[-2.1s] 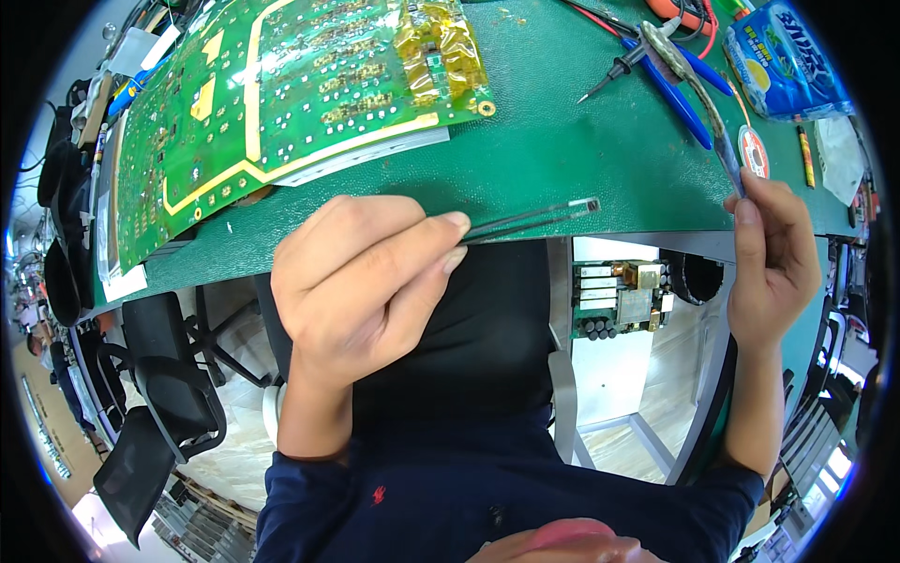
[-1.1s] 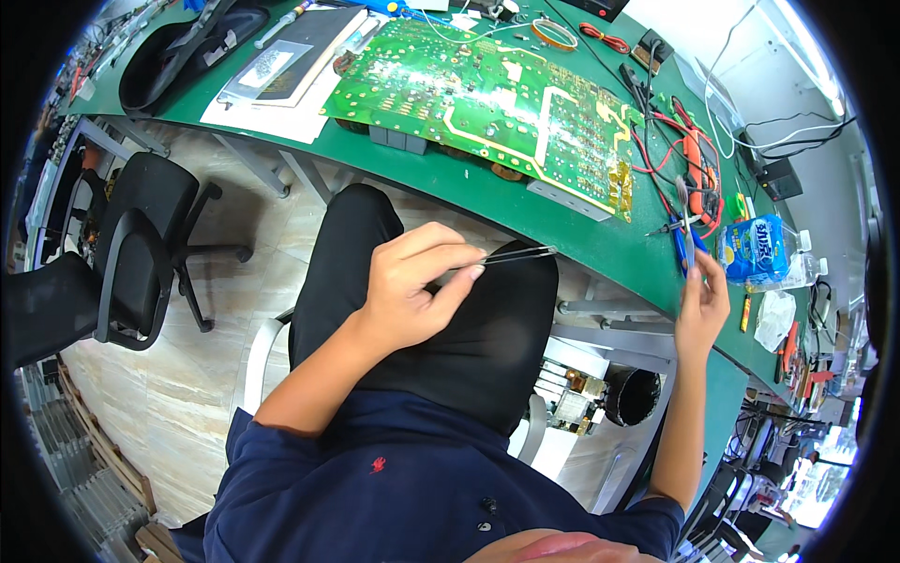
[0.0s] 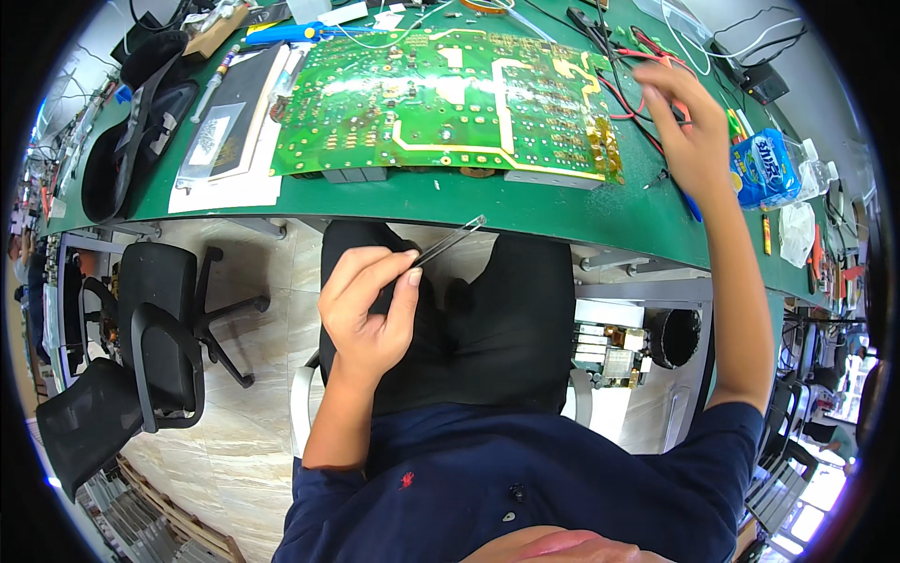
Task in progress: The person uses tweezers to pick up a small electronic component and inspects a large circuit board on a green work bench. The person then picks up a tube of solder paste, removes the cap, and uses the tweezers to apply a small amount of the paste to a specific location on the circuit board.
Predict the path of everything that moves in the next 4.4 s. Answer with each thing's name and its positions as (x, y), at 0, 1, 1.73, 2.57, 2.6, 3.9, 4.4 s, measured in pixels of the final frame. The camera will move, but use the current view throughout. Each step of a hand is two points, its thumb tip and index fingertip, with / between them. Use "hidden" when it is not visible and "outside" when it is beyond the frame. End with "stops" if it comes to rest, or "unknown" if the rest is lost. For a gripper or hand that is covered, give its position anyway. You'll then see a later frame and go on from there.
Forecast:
black tweezers: (430, 253) (533, 177) (544, 144) (537, 144) (537, 143) (540, 140) (530, 134)
small black chip: (481, 220) (588, 158) (601, 145) stops
left hand: (412, 266)/(409, 254) (508, 192)/(519, 178) (529, 146)/(541, 137) (527, 149)/(526, 142) (526, 147)/(525, 141) (532, 144)/(540, 136) (528, 137)/(531, 129)
right hand: (650, 91)/(642, 76) (684, 191)/(689, 167) (677, 194)/(685, 169) stops

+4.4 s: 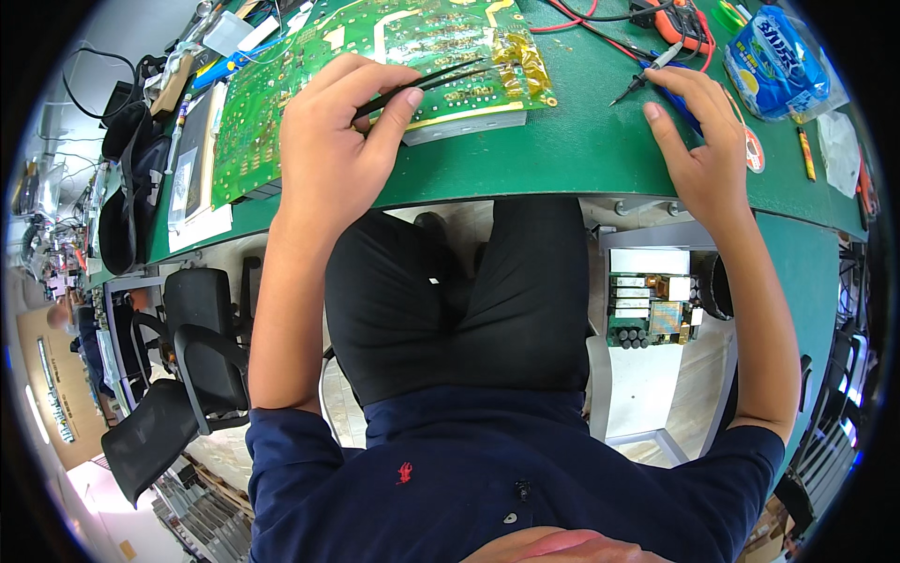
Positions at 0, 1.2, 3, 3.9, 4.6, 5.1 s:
black tweezers: (413, 87) (435, 97) (422, 93) (421, 89) (435, 84) (425, 71)
left hand: (411, 91)/(412, 81) (430, 105)/(422, 103) (414, 99)/(412, 91) (415, 92)/(411, 87) (424, 89)/(424, 82) (418, 80)/(418, 70)

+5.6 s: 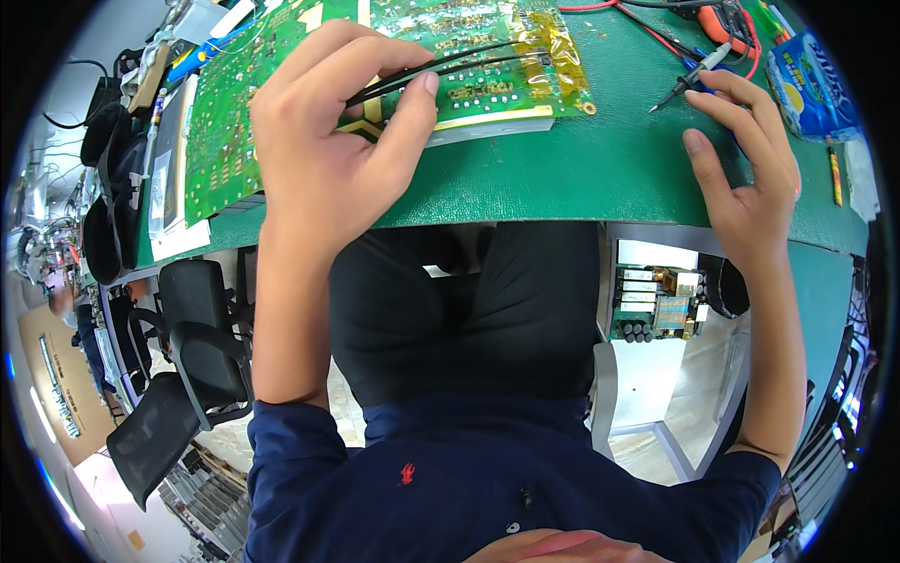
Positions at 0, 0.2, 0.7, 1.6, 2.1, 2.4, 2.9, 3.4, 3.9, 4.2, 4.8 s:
black tweezers: (433, 68) (440, 69) (443, 75) (450, 83) (450, 86) (449, 86) (449, 91) (477, 121) (527, 187) (530, 166) (544, 155)
small black chip: (546, 59) (546, 59) (546, 59) (548, 61) (547, 62) (548, 61) (550, 63) (588, 101) (623, 150) (626, 119) (636, 127)
left hand: (418, 75)/(419, 60) (420, 78)/(421, 62) (416, 89)/(420, 65) (422, 97)/(427, 73) (421, 101)/(424, 76) (417, 102)/(422, 75) (415, 108)/(425, 76) (437, 139)/(450, 109) (512, 195)/(511, 185) (510, 184)/(510, 164) (516, 166)/(523, 153)

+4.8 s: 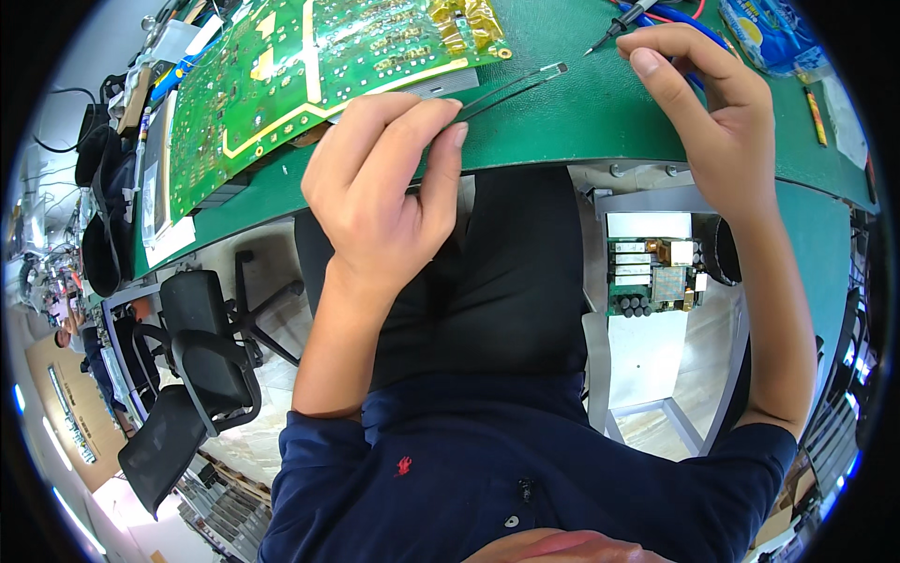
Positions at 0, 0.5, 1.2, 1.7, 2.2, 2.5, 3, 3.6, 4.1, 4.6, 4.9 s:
black tweezers: (471, 110) (480, 116) (489, 126) (493, 130) (492, 128) (491, 131) (468, 117) (467, 118) (452, 125) stops
small black chip: (561, 68) (570, 74) (584, 88) (589, 95) (593, 94) (587, 96) (568, 105) hidden hidden (580, 192) (570, 201)
left hand: (448, 126)/(446, 110) (446, 125)/(447, 107) (456, 137)/(454, 111) (461, 140)/(460, 115) (460, 136)/(455, 114) (461, 138)/(461, 114) (442, 130)/(442, 106) (448, 135)/(443, 105) (443, 164)/(441, 133) (547, 212)/(519, 175) (517, 207)/(510, 191)
right hand: (645, 68)/(629, 46) (615, 97)/(601, 73) (607, 106)/(596, 84) (605, 107)/(597, 91) (610, 106)/(602, 93) (610, 105)/(600, 93) (618, 94)/(599, 73) (600, 115)/(593, 105) (602, 121)/(605, 109) (572, 188)/(584, 191) (565, 207)/(569, 203)

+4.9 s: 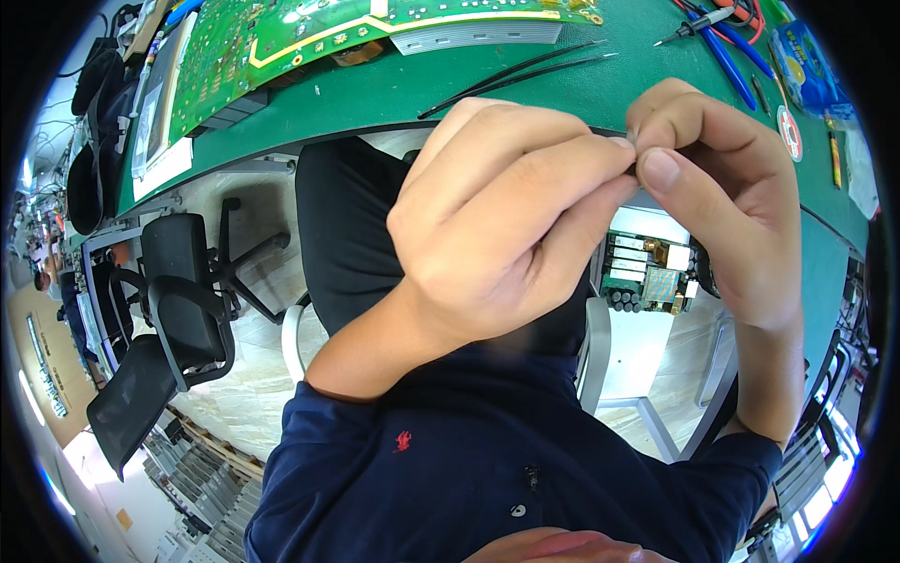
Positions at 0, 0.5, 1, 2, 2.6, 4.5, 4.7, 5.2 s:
small black chip: (641, 172) (625, 182) (614, 189) (621, 205) (614, 209) (612, 225) (611, 227) (611, 232)
left hand: (593, 166)/(607, 143) (596, 197)/(608, 154) (597, 214)/(601, 165) (593, 226)/(598, 184) (587, 230)/(589, 188) (583, 228)/(578, 196) (583, 231)/(578, 200) (585, 235)/(578, 204)
right hand: (653, 173)/(649, 171) (659, 204)/(670, 174) (652, 195)/(645, 166) (653, 196)/(664, 173) (649, 208)/(639, 175) (633, 256)/(622, 209) (633, 260)/(623, 213) (632, 265)/(620, 215)

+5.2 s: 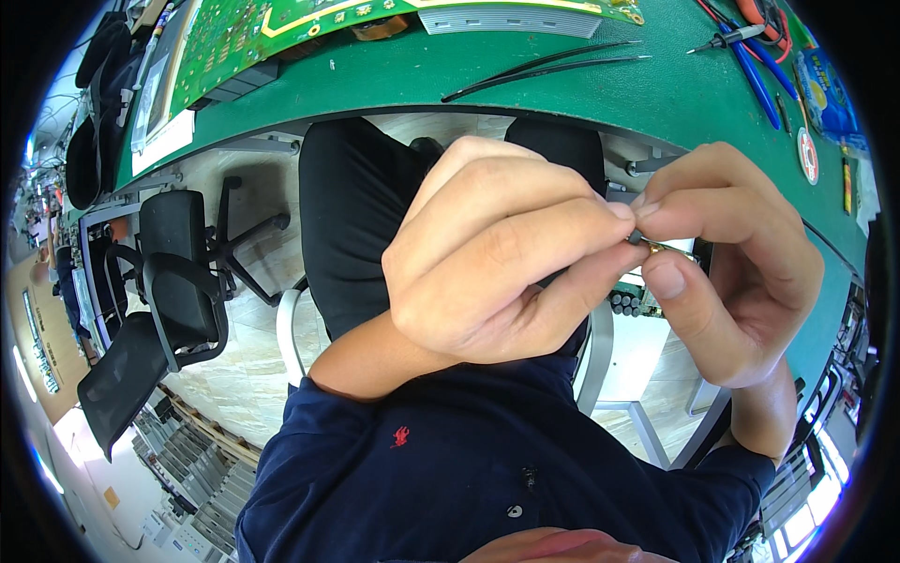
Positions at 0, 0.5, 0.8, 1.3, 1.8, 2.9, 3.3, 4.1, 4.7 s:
small black chip: (636, 238) (638, 239) (638, 238) (649, 251) hidden (632, 274) (632, 275) (636, 279) (632, 270)
left hand: (610, 238)/(614, 206) (611, 237)/(617, 205) (608, 237)/(618, 203) (603, 236)/(635, 223) (628, 260)/(635, 241) (618, 283)/(616, 247) (617, 277)/(611, 247) (623, 282)/(616, 255) (619, 275)/(609, 240)
right hand: (658, 274)/(652, 221) (658, 274)/(652, 221) (660, 269)/(655, 224) (664, 268)/(664, 233) (661, 269)/(663, 252) (661, 295)/(648, 260) (657, 302)/(644, 256) (659, 295)/(644, 270) (660, 292)/(645, 260)

